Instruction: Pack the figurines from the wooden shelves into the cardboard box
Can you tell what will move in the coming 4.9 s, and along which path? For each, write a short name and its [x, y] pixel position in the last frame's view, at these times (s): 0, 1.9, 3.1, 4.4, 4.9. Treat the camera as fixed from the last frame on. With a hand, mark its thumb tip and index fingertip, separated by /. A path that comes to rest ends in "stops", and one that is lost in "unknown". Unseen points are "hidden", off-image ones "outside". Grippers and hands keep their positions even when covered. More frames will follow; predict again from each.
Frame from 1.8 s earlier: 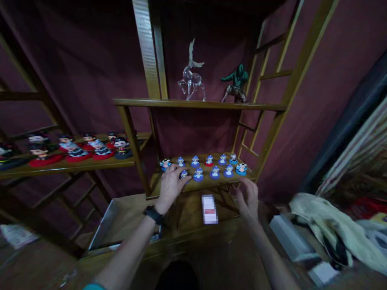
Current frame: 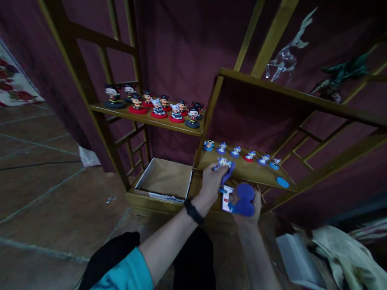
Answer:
bunch of small blue figurines: [224, 168] [159, 181] stops
bunch of small blue figurines: [244, 200] [173, 174] stops
bunch of small blue and white figurines: [222, 148] [222, 148] [222, 148] [232, 146] [193, 186]
bunch of small figurines with red and blue bases: [264, 160] [264, 160] [264, 160] [256, 153] [211, 200]
left hand: [225, 167]/[223, 167] [159, 175]/[156, 174] [197, 179]/[206, 170] [240, 146]/[237, 144] [200, 182]/[197, 180]
right hand: [252, 188]/[244, 192] [225, 181]/[220, 174] [195, 197]/[191, 190] [256, 150]/[257, 152] [220, 186]/[215, 186]

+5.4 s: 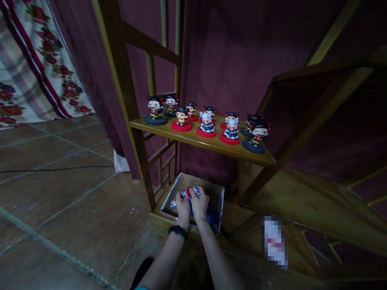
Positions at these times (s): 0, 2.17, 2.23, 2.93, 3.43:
bunch of small figurines with red and blue bases: [195, 193] [205, 201] [206, 199] hidden hidden
bunch of black-haired doll figurines: [180, 118] [180, 118] [180, 118] [174, 113] [187, 116]
pair of black-haired doll figurines: [244, 133] [244, 133] [244, 133] [232, 122] [212, 124]
left hand: [189, 191]/[187, 192] [192, 192]/[192, 188] [192, 193]/[191, 187] [182, 110]/[173, 85] [195, 115]/[194, 111]
right hand: [195, 189]/[194, 189] [209, 194]/[209, 191] [209, 196]/[209, 191] [231, 120]/[241, 99] [200, 123]/[202, 115]

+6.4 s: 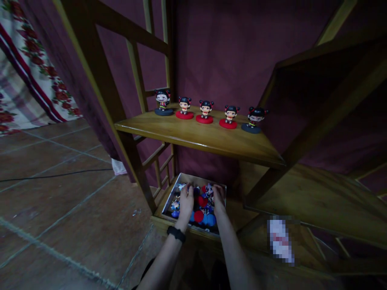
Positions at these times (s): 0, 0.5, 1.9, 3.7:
bunch of five black-haired doll figurines: [206, 111] [206, 111] [185, 195] [198, 197]
left hand: [192, 187]/[193, 185] [177, 177]/[176, 157] [183, 189]/[179, 186] [193, 198]/[192, 190]
right hand: [216, 188]/[214, 186] [224, 212]/[209, 203] [188, 197]/[186, 194] [214, 198]/[209, 193]

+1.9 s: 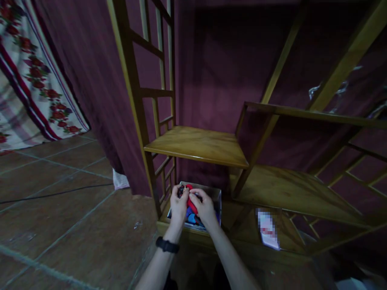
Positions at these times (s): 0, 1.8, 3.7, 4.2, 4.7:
bunch of five black-haired doll figurines: [189, 196] [198, 201] hidden hidden hidden
clear glass deer figurine: [330, 92] [330, 92] [330, 92] [347, 74] [373, 57]
left hand: [188, 190]/[185, 189] [194, 202]/[192, 196] [219, 203]/[226, 196] [385, 39]/[356, 52] outside/[379, 60]
right hand: [192, 195]/[190, 194] [211, 199]/[207, 196] unknown

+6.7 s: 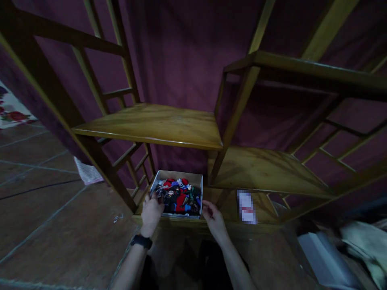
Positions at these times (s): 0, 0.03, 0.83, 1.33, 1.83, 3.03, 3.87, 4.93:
green hooded warrior figurine: [191, 200] [191, 200] [191, 200] [191, 200] [190, 194] [174, 193] stops
left hand: [162, 199]/[157, 193] [162, 199]/[157, 192] [180, 206]/[181, 198] [174, 194]/[174, 188] [184, 198]/[183, 194] [174, 203]/[172, 201] [169, 205]/[170, 202] [175, 201]/[171, 205]
right hand: [205, 209]/[203, 202] [209, 211]/[207, 204] [248, 214]/[260, 211] [208, 222]/[204, 217] [194, 198]/[195, 190] [184, 203]/[184, 193] [183, 210]/[183, 206] [189, 203]/[190, 192]

